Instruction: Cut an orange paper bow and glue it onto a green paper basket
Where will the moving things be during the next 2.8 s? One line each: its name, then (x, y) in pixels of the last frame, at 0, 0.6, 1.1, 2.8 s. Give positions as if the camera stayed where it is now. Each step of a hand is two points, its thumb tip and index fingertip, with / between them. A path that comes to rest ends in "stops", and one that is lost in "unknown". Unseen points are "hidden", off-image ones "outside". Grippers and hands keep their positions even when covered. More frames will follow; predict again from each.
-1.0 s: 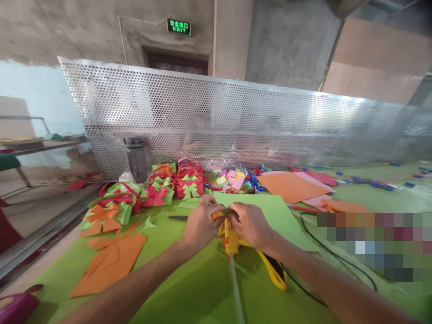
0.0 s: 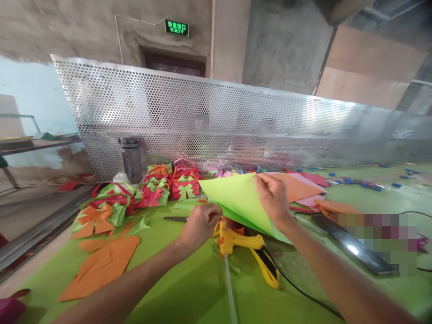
light green paper sheet: (240, 198) (264, 174) (241, 195) (238, 208)
stack of green paper sheets: (260, 225) (272, 205) (250, 222) (269, 179)
left hand: (215, 216)/(222, 223) (261, 198)/(260, 192) (215, 184)/(200, 158) (198, 208)/(201, 211)
right hand: (255, 178)/(260, 191) (294, 165)/(287, 178) (264, 177)/(262, 189) (291, 181)/(296, 179)

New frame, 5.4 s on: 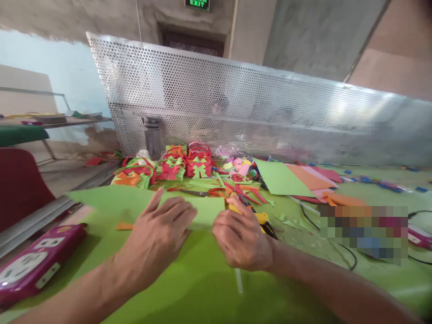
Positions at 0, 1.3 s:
light green paper sheet: (145, 205) (156, 164)
left hand: (189, 221)/(196, 212) (125, 172)/(124, 167)
right hand: (219, 228)/(214, 238) (255, 214)/(243, 203)

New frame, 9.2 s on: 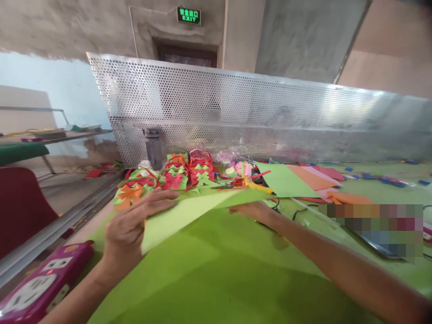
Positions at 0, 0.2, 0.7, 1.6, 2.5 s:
light green paper sheet: (196, 209) (219, 236) (208, 256) (199, 239) (202, 261)
left hand: (168, 216)/(174, 210) (171, 231)/(187, 229) (160, 286)/(184, 279) (188, 251)/(169, 263) (200, 257)/(186, 267)

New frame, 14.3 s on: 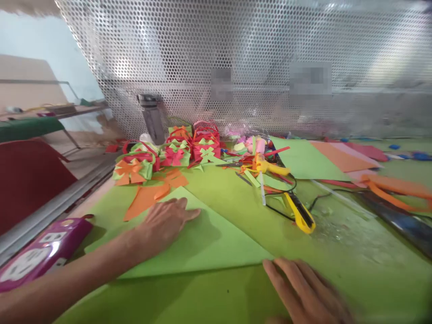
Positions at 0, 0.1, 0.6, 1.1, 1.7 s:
light green paper sheet: (189, 241) (193, 238) (179, 236) (173, 234) (167, 234)
left hand: (186, 211)/(200, 215) (189, 212)/(198, 220) (206, 248)/(203, 233) (216, 257)/(209, 219) (215, 258)/(209, 217)

